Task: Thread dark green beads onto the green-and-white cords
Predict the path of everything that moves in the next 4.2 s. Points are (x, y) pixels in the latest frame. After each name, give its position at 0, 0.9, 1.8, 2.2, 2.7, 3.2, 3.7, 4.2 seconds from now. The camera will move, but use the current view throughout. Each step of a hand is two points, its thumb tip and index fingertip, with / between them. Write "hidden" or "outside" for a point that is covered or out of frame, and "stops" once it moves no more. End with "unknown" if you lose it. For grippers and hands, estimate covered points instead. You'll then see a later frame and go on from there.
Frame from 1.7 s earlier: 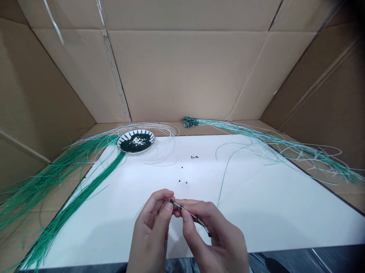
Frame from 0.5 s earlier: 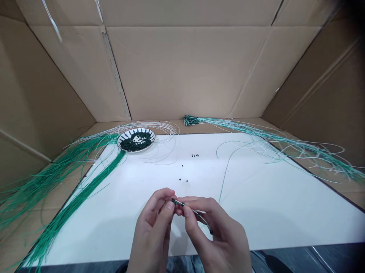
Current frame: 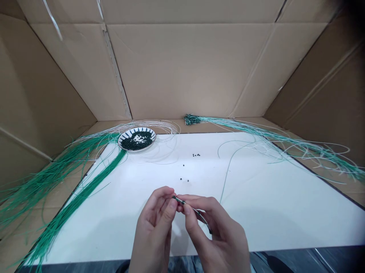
green-and-white cord with beads: (193, 210) (194, 212) (192, 214) (194, 212) (195, 209) (196, 207) (196, 207) (196, 202)
left hand: (181, 195)/(173, 193) (184, 199)/(172, 198) (181, 202)/(176, 201) (181, 202)/(179, 200) (178, 203)/(180, 200) (180, 203)/(180, 199) (179, 201)/(181, 198) (187, 199)/(182, 199)
right hand: (185, 207)/(180, 212) (185, 210)/(181, 214) (183, 214)/(181, 218) (186, 211)/(184, 216) (186, 209)/(187, 217) (187, 208)/(187, 215) (185, 207)/(187, 214) (183, 199)/(183, 206)

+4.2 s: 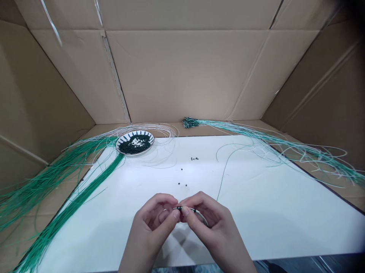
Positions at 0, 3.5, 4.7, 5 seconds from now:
green-and-white cord with beads: (193, 209) (194, 224) (194, 219) (194, 218)
left hand: (183, 206)/(178, 206) (184, 213)/(177, 214) (180, 213)/(183, 219) (181, 214)/(184, 220)
right hand: (180, 206)/(179, 214) (195, 226)/(190, 235) (193, 221)/(188, 228) (194, 222)/(191, 227)

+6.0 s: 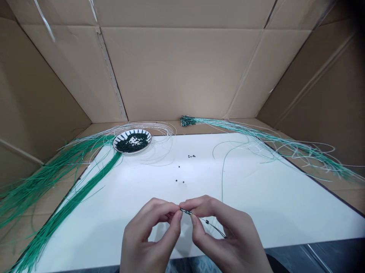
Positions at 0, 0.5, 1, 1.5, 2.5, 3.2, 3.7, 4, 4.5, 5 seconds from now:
green-and-white cord with beads: (194, 215) (196, 217) (196, 217) (196, 217) (200, 217) (198, 217) (197, 211) (194, 208) (195, 211) (194, 213)
left hand: (178, 212)/(185, 220) (177, 213)/(184, 219) (179, 213)/(187, 220) (178, 215)/(188, 221) (189, 214)/(189, 222) (190, 213)/(190, 223) (186, 210)/(183, 212) (183, 208)/(180, 207) (185, 207)/(181, 212) (183, 205)/(181, 212)
right hand: (195, 218)/(192, 227) (197, 221)/(194, 230) (197, 220)/(195, 229) (198, 221)/(197, 231) (195, 221)/(201, 228) (188, 217)/(184, 217) (185, 211)/(185, 220) (183, 206)/(176, 219) (183, 210)/(182, 210) (182, 211)/(178, 215)

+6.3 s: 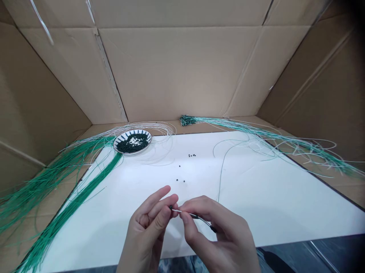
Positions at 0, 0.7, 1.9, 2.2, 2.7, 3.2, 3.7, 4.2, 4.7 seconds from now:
dark green bead: (171, 208) (173, 208) (172, 207) (172, 208) (174, 208) (176, 208) (175, 209) (176, 209) (180, 209)
left hand: (176, 202)/(166, 189) (179, 205)/(169, 196) (179, 207)/(170, 196) (179, 206)/(168, 196) (177, 203)/(170, 196) (183, 204)/(171, 196) (182, 206)/(172, 197) (180, 205)/(171, 199) (185, 207)/(179, 211)

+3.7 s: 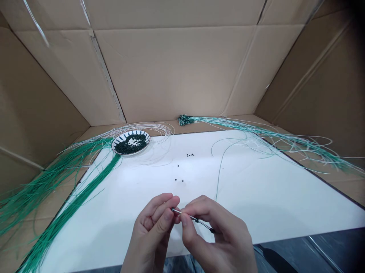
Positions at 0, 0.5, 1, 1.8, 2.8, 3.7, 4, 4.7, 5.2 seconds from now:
green-and-white cord with beads: (192, 217) (191, 216) (192, 213) (201, 206) (216, 203) (215, 203) (219, 201) (196, 208) (187, 211)
left hand: (178, 206)/(169, 197) (177, 205)/(168, 199) (181, 207)/(176, 210) (198, 202)/(195, 211) (176, 169)/(177, 171) (182, 179)/(188, 185) (189, 180)/(189, 181) (179, 196)/(175, 195) (173, 198)/(168, 199)
right hand: (184, 213)/(181, 223) (181, 212)/(181, 223) (180, 211)/(175, 216) (198, 211)/(198, 208) (208, 198)/(208, 205) (206, 198)/(208, 205) (210, 190)/(208, 198) (187, 205)/(189, 210) (178, 207)/(180, 213)

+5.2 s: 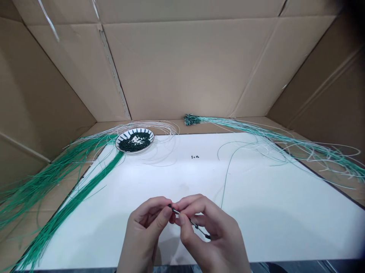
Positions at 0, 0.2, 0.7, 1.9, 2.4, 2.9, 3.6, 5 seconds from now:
green-and-white cord with beads: (189, 221) (188, 223) (189, 230) (188, 222) (188, 224) (189, 226) (191, 230) (192, 233)
left hand: (175, 206)/(170, 204) (171, 210)/(166, 208) (173, 219)/(169, 217) (173, 214)/(166, 210) (171, 219)/(165, 218) (174, 222)/(169, 224) (168, 226)/(174, 232) (175, 231)/(174, 240)
right hand: (180, 215)/(182, 223) (179, 218)/(182, 231) (178, 228)/(182, 237) (176, 222)/(177, 228) (182, 224)/(179, 232) (183, 226)/(179, 233) (186, 232)/(181, 238) (183, 240)/(183, 242)

